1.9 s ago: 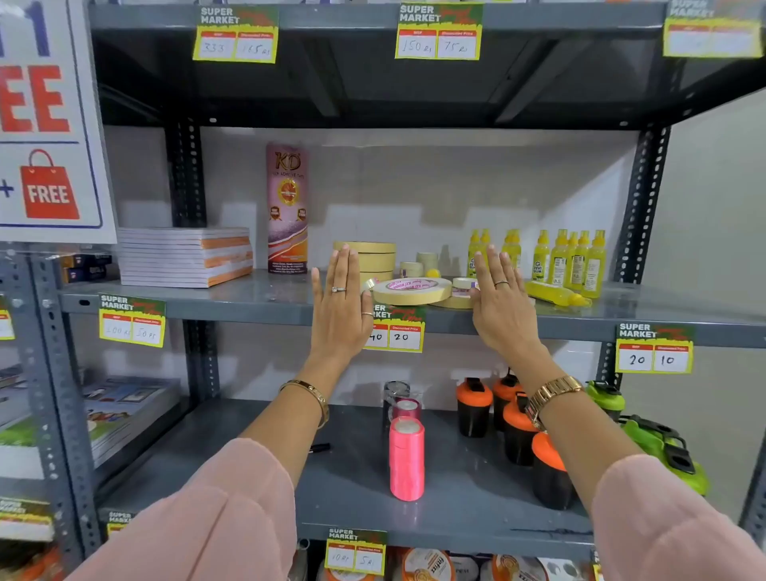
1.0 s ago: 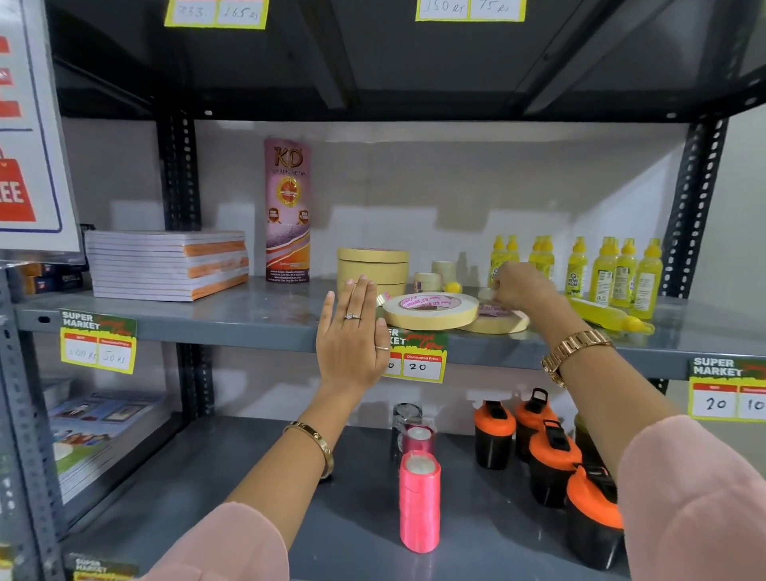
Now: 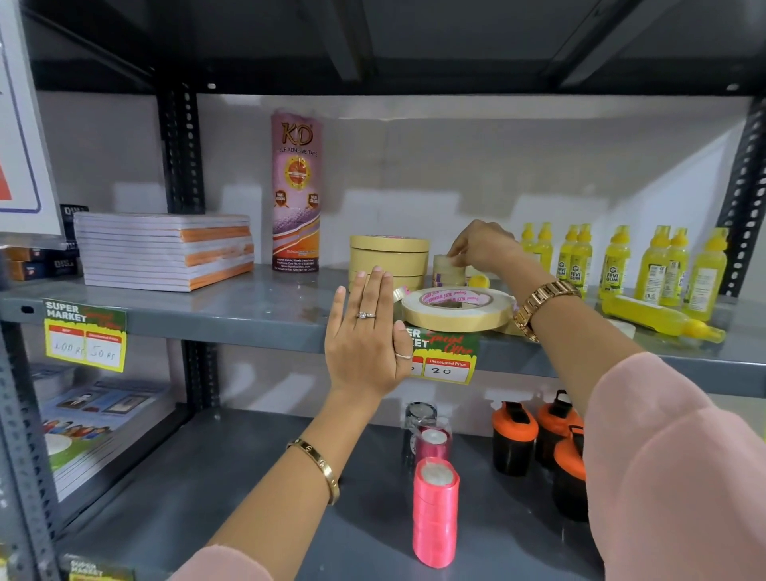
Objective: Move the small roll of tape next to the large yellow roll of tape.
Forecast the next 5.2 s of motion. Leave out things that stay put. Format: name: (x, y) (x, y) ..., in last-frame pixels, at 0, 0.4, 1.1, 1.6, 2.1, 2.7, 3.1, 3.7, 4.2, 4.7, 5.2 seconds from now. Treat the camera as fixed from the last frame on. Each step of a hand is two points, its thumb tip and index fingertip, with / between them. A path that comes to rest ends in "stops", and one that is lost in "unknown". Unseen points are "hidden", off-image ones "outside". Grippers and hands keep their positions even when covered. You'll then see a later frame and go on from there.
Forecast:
yellow glue bottle: (478, 283) (478, 283) (481, 281) (476, 280) (505, 270) (580, 276) stops
yellow glue bottle: (655, 317) (655, 317) (655, 317) (655, 317) (655, 317) (655, 317) (655, 317) (655, 317) (655, 317) (669, 317) (659, 291)
left hand: (394, 314)/(382, 274) (395, 315)/(384, 276) (395, 315)/(382, 277) (395, 316)/(381, 277) (397, 317)/(386, 279) (494, 331)/(478, 290) (494, 330)/(479, 295) (499, 328)/(480, 290) (515, 338)/(496, 296) (545, 345)/(524, 298) (547, 344)/(530, 297)
right hand: (457, 259)/(453, 253) (500, 269)/(476, 265) (488, 283)/(474, 278) (484, 286)/(461, 280) (502, 248)/(499, 241) (577, 230)/(583, 231) (573, 225)/(581, 233) (578, 233)/(581, 241) (619, 275)/(614, 281) (678, 317)/(664, 298) (659, 274)/(650, 259)

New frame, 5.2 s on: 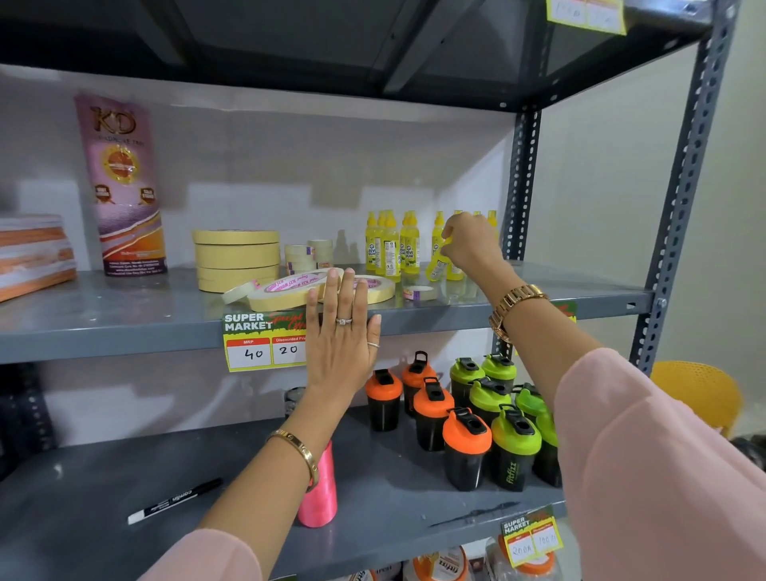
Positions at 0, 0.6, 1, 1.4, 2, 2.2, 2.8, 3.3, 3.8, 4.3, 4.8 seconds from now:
yellow glue bottle: (440, 259) (427, 251) (426, 251) (428, 252) (429, 234) (429, 234) hidden hidden hidden hidden hidden
small clear tape roll with purple label: (419, 292) (419, 292) (419, 292) (419, 292) (417, 292) (408, 276) (309, 242) (294, 241) stops
large yellow masking tape roll: (294, 290) (293, 289) (294, 290) (293, 288) (292, 288) (301, 286) (312, 286) (310, 287) (314, 287) (308, 287) (306, 286)
left hand: (373, 310)/(355, 273) (372, 310)/(357, 276) (371, 310)/(355, 281) (370, 311)/(353, 283) (360, 321)/(339, 282) (326, 317)/(309, 280) (304, 315)/(279, 283) (299, 314)/(276, 278) (299, 313)/(276, 276) (300, 313)/(273, 277) (300, 317)/(270, 281)
right hand: (453, 247)/(449, 236) (435, 224)/(428, 205) (434, 225)/(431, 212) (432, 224)/(431, 216) (402, 294)/(412, 295) (392, 277)/(401, 275) (313, 239)/(323, 241) (288, 239)/(289, 237) (290, 239)/(288, 243) (324, 227)/(313, 233) (358, 261)/(350, 264)

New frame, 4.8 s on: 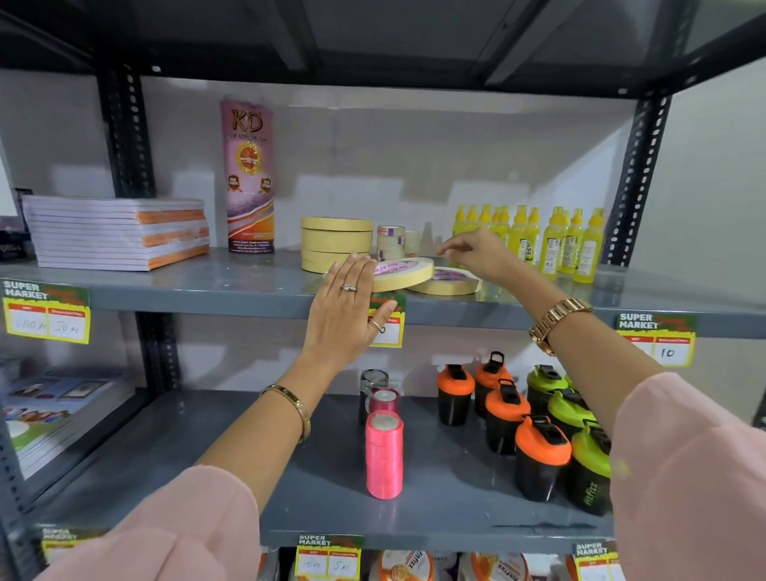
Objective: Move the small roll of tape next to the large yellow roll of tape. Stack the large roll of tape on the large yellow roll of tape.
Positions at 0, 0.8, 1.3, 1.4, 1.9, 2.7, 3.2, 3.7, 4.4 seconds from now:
large yellow masking tape roll: (448, 281) (454, 268) (463, 262) (463, 262) (484, 252) (410, 210) (339, 197) (328, 212) (331, 213)
left hand: (389, 301)/(366, 265) (390, 301)/(365, 270) (391, 299)/(363, 268) (391, 299)/(363, 267) (390, 299)/(363, 266) (340, 289)/(314, 258) (325, 284)/(297, 269) stops
right hand: (448, 253)/(439, 255) (481, 268)/(464, 263) (487, 247)/(473, 251) (488, 246)/(476, 251) (507, 223)/(504, 243) (430, 197)/(428, 205) (351, 194)/(350, 196) (332, 208)/(334, 208) (349, 225)/(351, 199)

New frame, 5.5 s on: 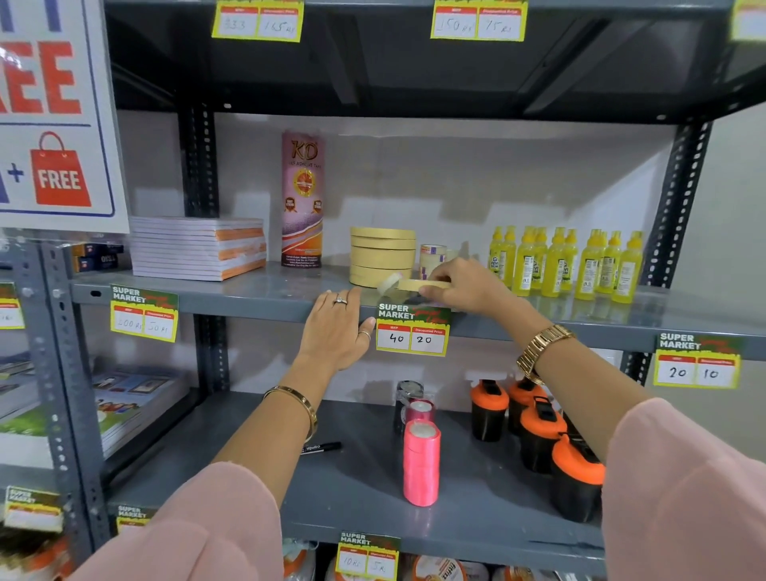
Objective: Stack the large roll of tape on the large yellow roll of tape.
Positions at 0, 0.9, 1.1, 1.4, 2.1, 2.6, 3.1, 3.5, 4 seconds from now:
large yellow masking tape roll: (425, 285) (414, 220) (397, 216) (377, 222) stops
small whitish tape roll: (390, 284) (390, 284) (390, 284) (390, 284) (390, 284) (390, 284) (398, 290) (423, 252) (434, 240)
left hand: (369, 318)/(356, 294) (362, 305)/(346, 296) (363, 302)/(347, 295) (363, 297)/(349, 293) (364, 297)/(348, 296) (361, 303)/(344, 304) (359, 310)/(346, 304) (377, 301)/(365, 305) (381, 298)/(365, 305)
right hand: (419, 287)/(429, 292) (410, 226)/(415, 219) (394, 222)/(398, 215) (374, 222)/(376, 217) (376, 223)/(376, 212) (385, 250)/(384, 237) (392, 293)/(405, 292) (422, 250)/(430, 254) (443, 238)/(439, 237)

